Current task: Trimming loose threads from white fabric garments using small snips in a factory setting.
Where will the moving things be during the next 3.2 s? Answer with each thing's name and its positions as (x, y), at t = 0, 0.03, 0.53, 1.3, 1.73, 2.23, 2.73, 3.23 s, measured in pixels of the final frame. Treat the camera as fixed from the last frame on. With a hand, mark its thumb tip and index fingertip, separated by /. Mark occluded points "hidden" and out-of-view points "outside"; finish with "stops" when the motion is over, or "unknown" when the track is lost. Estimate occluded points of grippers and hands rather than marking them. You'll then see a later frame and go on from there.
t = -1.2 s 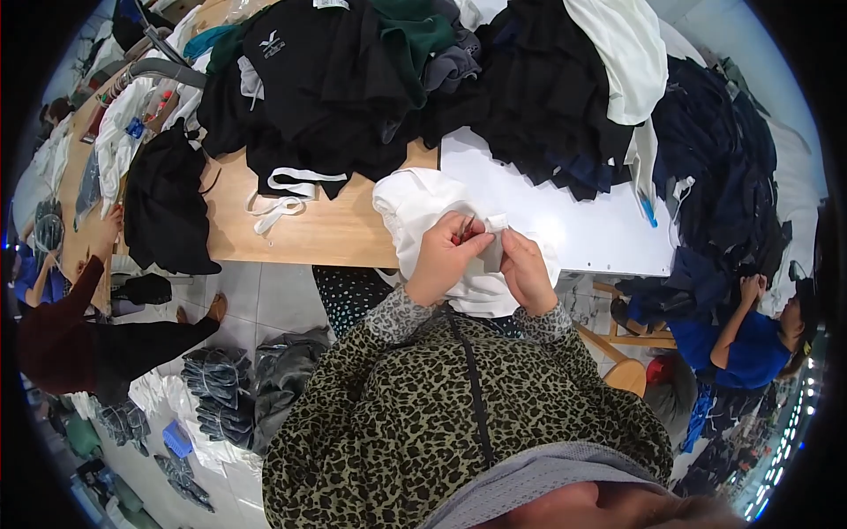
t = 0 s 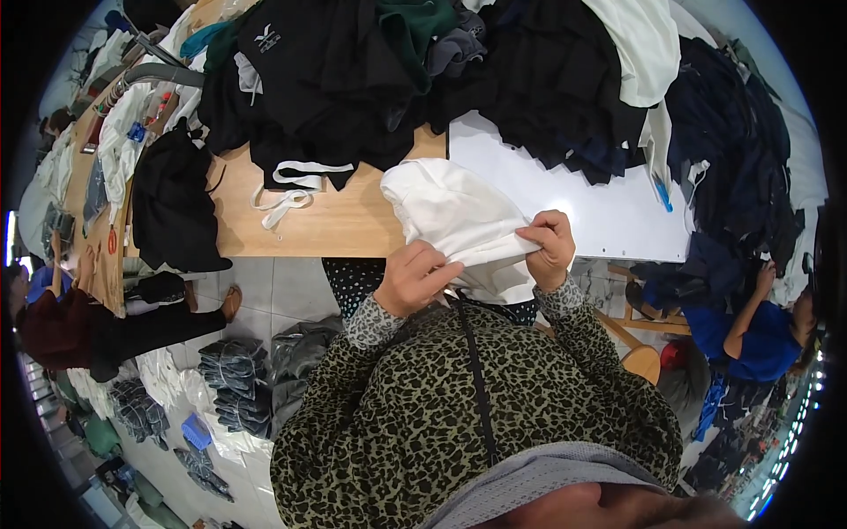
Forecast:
white fabric garment: (462, 225) (462, 225) (474, 229) (472, 223) (470, 222) (468, 221) (467, 240) (469, 242)
small metal thread snips: (450, 291) (450, 291) (464, 301) (469, 304) (464, 298) (443, 263) (422, 229) (427, 229)
left hand: (445, 277)/(459, 263) (445, 277)/(459, 262) (461, 286)/(475, 271) (471, 288)/(490, 269) (469, 289)/(486, 265) (473, 274)/(475, 259) (443, 223)/(446, 224) (449, 225)/(450, 226)
right hand: (523, 237)/(520, 230) (523, 237)/(520, 230) (502, 296)/(515, 282) (536, 240)/(528, 215) (531, 245)/(532, 219) (531, 242)/(531, 227) (503, 225)/(491, 230) (496, 232)/(491, 226)

